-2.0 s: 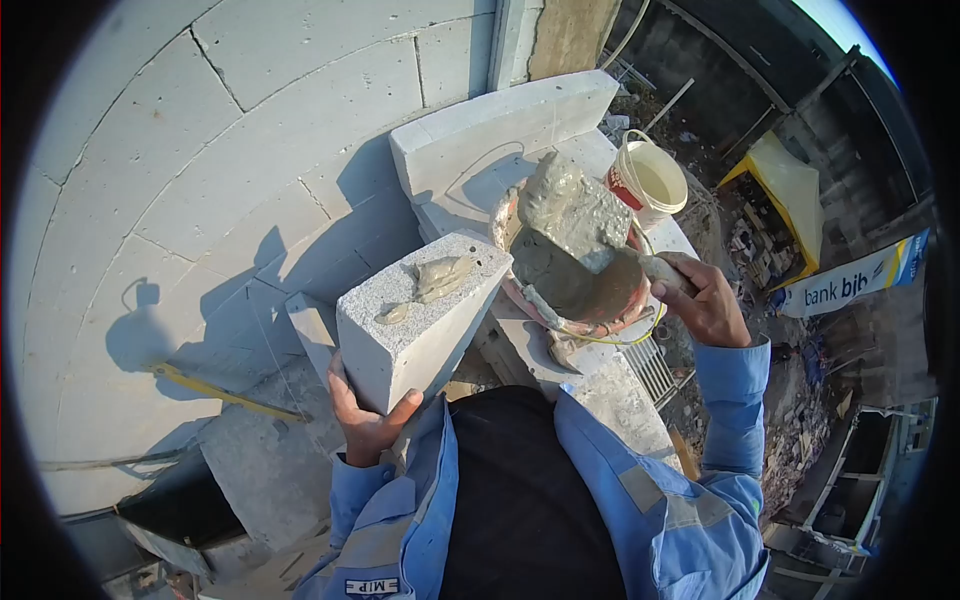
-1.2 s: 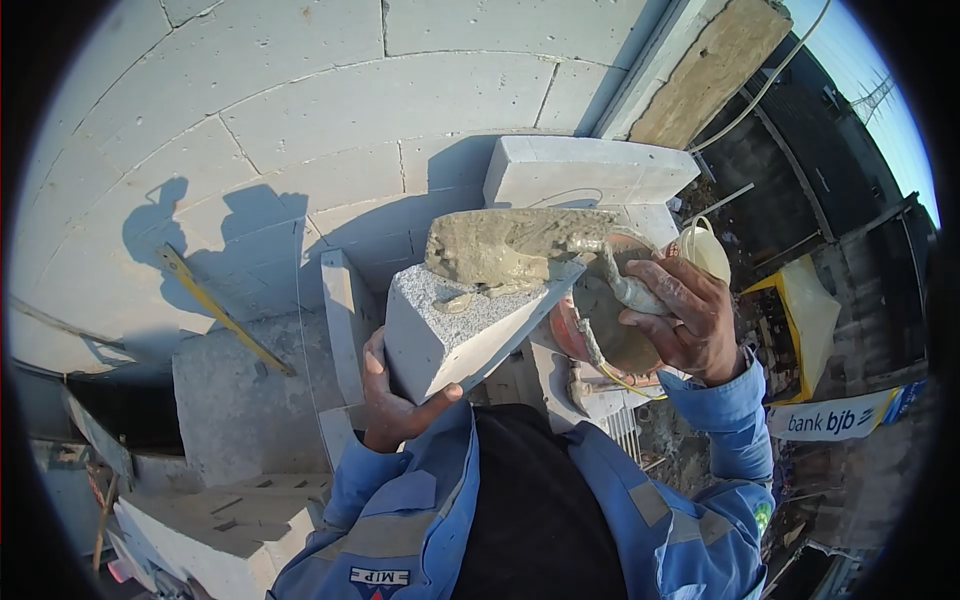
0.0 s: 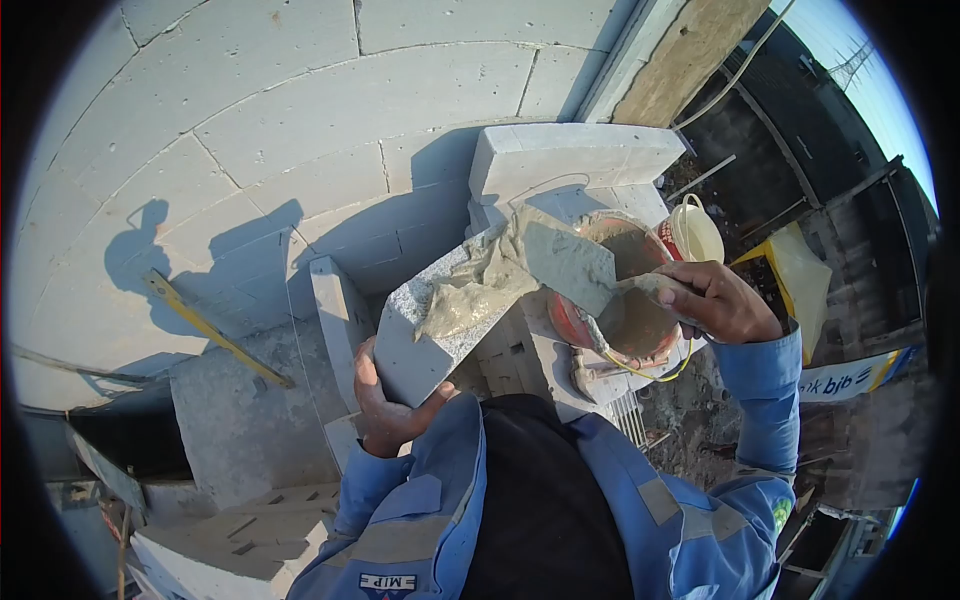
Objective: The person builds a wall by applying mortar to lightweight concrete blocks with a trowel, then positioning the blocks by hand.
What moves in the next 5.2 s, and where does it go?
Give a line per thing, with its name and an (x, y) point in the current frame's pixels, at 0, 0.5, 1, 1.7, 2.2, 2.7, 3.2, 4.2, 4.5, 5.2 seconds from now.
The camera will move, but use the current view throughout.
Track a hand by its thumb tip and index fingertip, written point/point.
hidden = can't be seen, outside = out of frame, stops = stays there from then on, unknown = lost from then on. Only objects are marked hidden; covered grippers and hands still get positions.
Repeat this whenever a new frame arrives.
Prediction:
cut white concrete block: (454, 315) (464, 311) (459, 313) (451, 309) (459, 319) (457, 307) (409, 290) (300, 475) (275, 482) (277, 475)
mortar trowel: (593, 273) (595, 268) (585, 295) (551, 273) (536, 291) (619, 217) (625, 299) (620, 285) (635, 256) (339, 302)
left hand: (451, 390)/(382, 336) (455, 386)/(393, 339) (457, 376)/(400, 325) (446, 372)/(391, 328) (454, 372)/(404, 327) (449, 378)/(388, 328) (421, 381)/(340, 333) (333, 517)/(264, 529) (317, 519)/(261, 533) (318, 521)/(270, 529)
right hand: (662, 294)/(650, 293) (657, 262)/(655, 289) (662, 283)/(650, 316) (612, 268)/(620, 294) (613, 257)/(625, 292) (665, 232)/(672, 257) (649, 307)/(660, 308) (659, 305)/(655, 296) (675, 299)/(672, 284) (361, 334)/(376, 326)

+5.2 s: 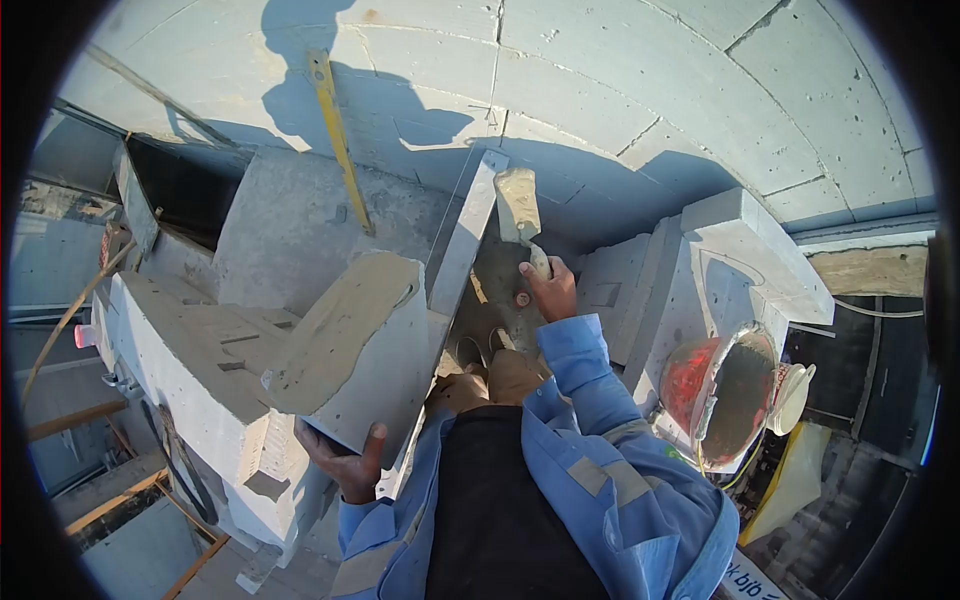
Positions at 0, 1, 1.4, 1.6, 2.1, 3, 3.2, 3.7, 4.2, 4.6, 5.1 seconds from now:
cut white concrete block: (357, 352) (342, 399) (337, 389) (348, 391) (355, 393) (358, 399) (347, 387) (345, 396) (351, 397) (357, 401) (353, 392)
mortar trowel: (522, 219) (489, 170) (496, 176) (493, 173) (493, 168) (505, 172) (503, 180) (503, 174) (503, 177) (499, 173) (498, 167)
left hand: (378, 430)/(305, 400) (385, 452)/(360, 439) (382, 444)/(340, 432) (390, 449)/(353, 434) (398, 448)/(358, 438) (401, 454)/(355, 445) (393, 445)/(352, 433) (391, 453)/(352, 439) (396, 452)/(360, 441) (402, 458)/(365, 444) (399, 451)/(358, 436)
right hand: (524, 265)/(537, 266) (493, 193)/(509, 198) (507, 200)/(521, 198) (504, 193)/(517, 191) (504, 185)/(517, 184) (515, 191)/(529, 191) (514, 200)/(532, 199) (513, 188)/(524, 185) (514, 191)/(527, 186) (507, 188)/(520, 185) (503, 185)/(519, 183)

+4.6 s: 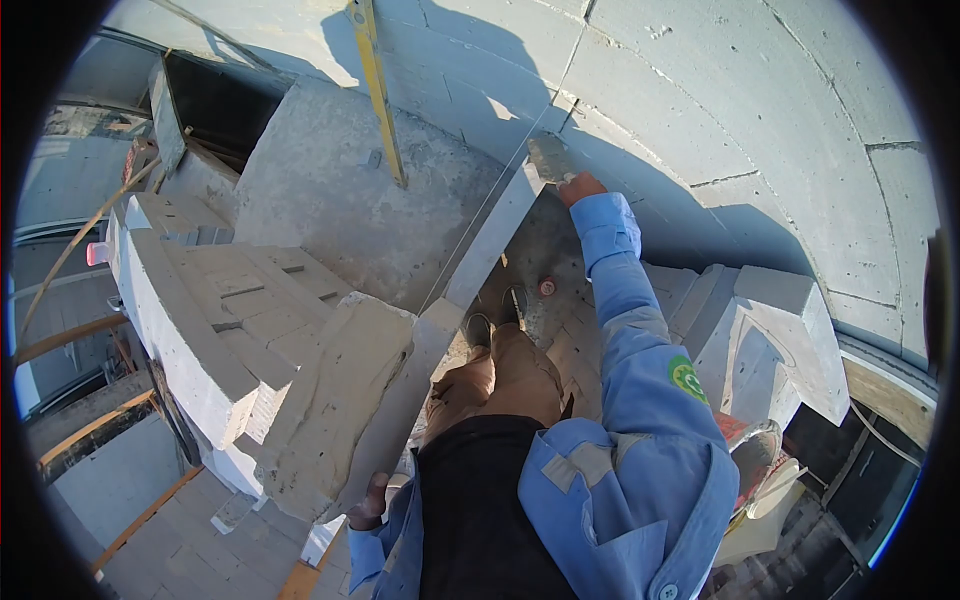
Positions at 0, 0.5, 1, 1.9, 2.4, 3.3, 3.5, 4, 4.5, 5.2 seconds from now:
cut white concrete block: (345, 408) (341, 403) (342, 403) (334, 407) (324, 405) (328, 392) (323, 393) (341, 392) (353, 377) (392, 397)
mortar trowel: (552, 165) (553, 161) (533, 206) (559, 175) (557, 164) (509, 260) (556, 199) (545, 246) (593, 324) (717, 503)
left hand: (380, 478)/(347, 451) (378, 474)/(339, 447) (381, 473)/(338, 448) (371, 478)/(353, 451) (359, 476)/(328, 445) (355, 464)/(306, 433) (352, 469)/(325, 440) (364, 471)/(325, 433) (379, 458)/(297, 417) (380, 462)/(309, 416)
right hand: (557, 185)/(573, 184) (554, 184)/(573, 184) (543, 234)/(562, 232) (561, 205)/(575, 207) (561, 185)/(577, 188) (518, 296)/(534, 290) (557, 224)/(551, 237) (541, 271)/(554, 280) (579, 376)/(590, 382) (718, 524)/(729, 522)

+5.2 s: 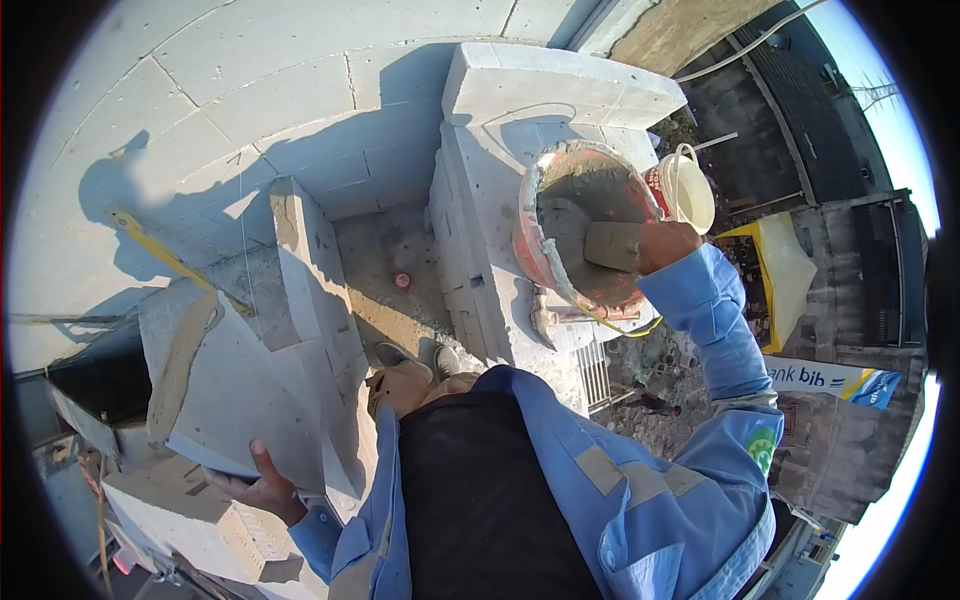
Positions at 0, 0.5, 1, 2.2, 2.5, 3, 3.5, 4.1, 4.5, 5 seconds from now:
cut white concrete block: (233, 390) (244, 402) (231, 398) (269, 459) (269, 470) (276, 462) (265, 453) (267, 465) (268, 456) (263, 450)
mortar trowel: (618, 244) (574, 243) (609, 229) (310, 262) (294, 214) (304, 239) (297, 230) (298, 215) (306, 249) (301, 204)
left hand: (253, 442)/(206, 449) (256, 453)/(210, 461) (257, 450)/(206, 458) (310, 499)/(295, 489) (307, 498)/(300, 492) (312, 489)/(309, 490) (296, 480)/(299, 481) (304, 492)/(308, 487) (301, 483)/(296, 486) (295, 480)/(298, 481)
right hand: (644, 256)/(657, 244) (596, 256)/(606, 244) (651, 264)/(648, 252) (340, 273)/(338, 259) (321, 229)/(318, 215) (339, 252)/(330, 237) (326, 240)/(323, 225) (324, 216)/(321, 204) (324, 250)/(330, 247) (319, 213)/(324, 203)

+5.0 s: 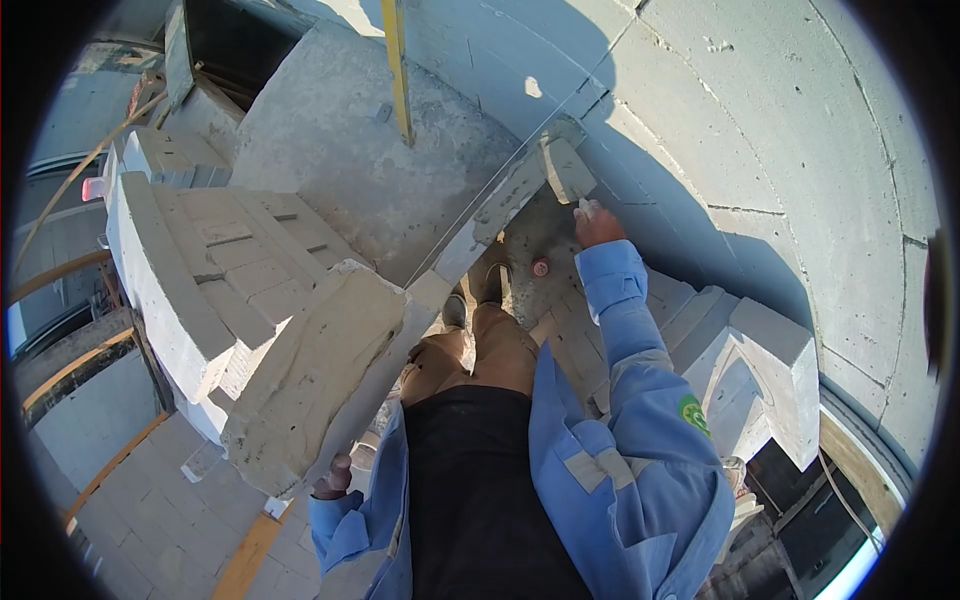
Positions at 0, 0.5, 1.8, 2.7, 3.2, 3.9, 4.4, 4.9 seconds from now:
cut white concrete block: (322, 381) (315, 382) (336, 377) (307, 371) (322, 363) (330, 362) (351, 345) (341, 385)
mortar trowel: (571, 180) (536, 251) (498, 222) (480, 189) (536, 130) (560, 153) (553, 206) (469, 307)
left hand: (341, 460)/(331, 427) (336, 460)/(319, 426) (341, 468)/(331, 437) (331, 449)/(298, 419) (350, 449)/(317, 420) (350, 446)/(303, 416) (367, 438)/(283, 401) (353, 466)/(277, 414)
right hand: (576, 212)/(587, 205) (547, 281)/(559, 274) (544, 243)/(533, 221) (491, 192)/(483, 201) (541, 141)/(531, 141) (561, 186)/(550, 173) (529, 315)/(551, 271) (520, 388)/(519, 345)

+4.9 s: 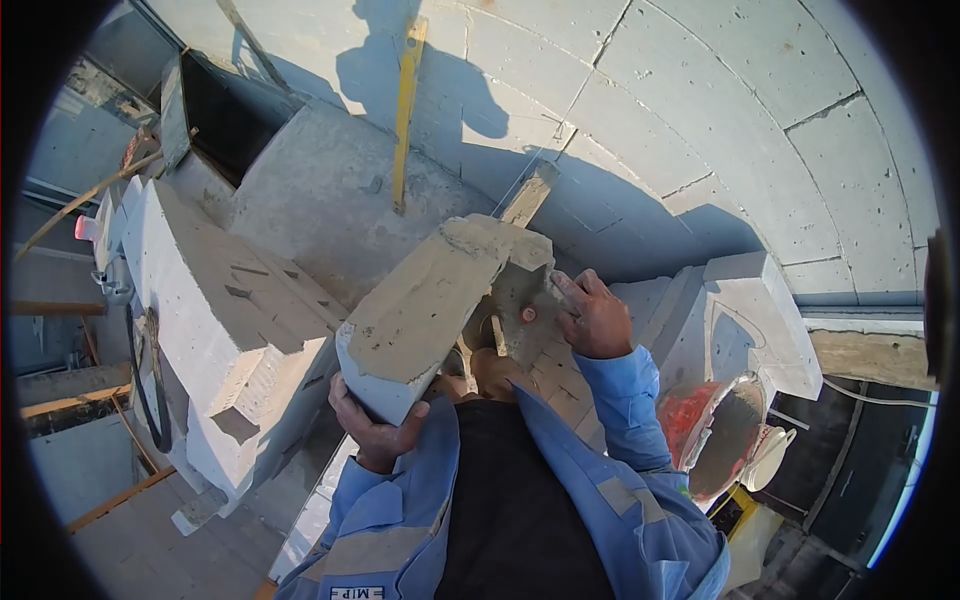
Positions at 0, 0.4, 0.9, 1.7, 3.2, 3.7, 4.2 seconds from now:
cut white concrete block: (423, 318) (388, 326) (421, 317) (439, 308) (362, 394) (369, 361) (373, 348)
mortar trowel: (519, 255) (679, 331) (714, 437) (745, 417) (568, 187) (605, 162) (564, 186)
left hand: (430, 410)/(344, 365) (393, 417)/(327, 364) (402, 391)/(336, 329) (411, 379)/(349, 321) (406, 428)/(376, 417) (416, 413)/(391, 405) (421, 416)/(396, 411)
right hand: (567, 317)/(561, 278) (649, 396)/(677, 369) (708, 479)/(714, 471) (715, 462)/(737, 448) (569, 216)/(574, 210) (604, 200)/(605, 193) (568, 208)/(574, 197)

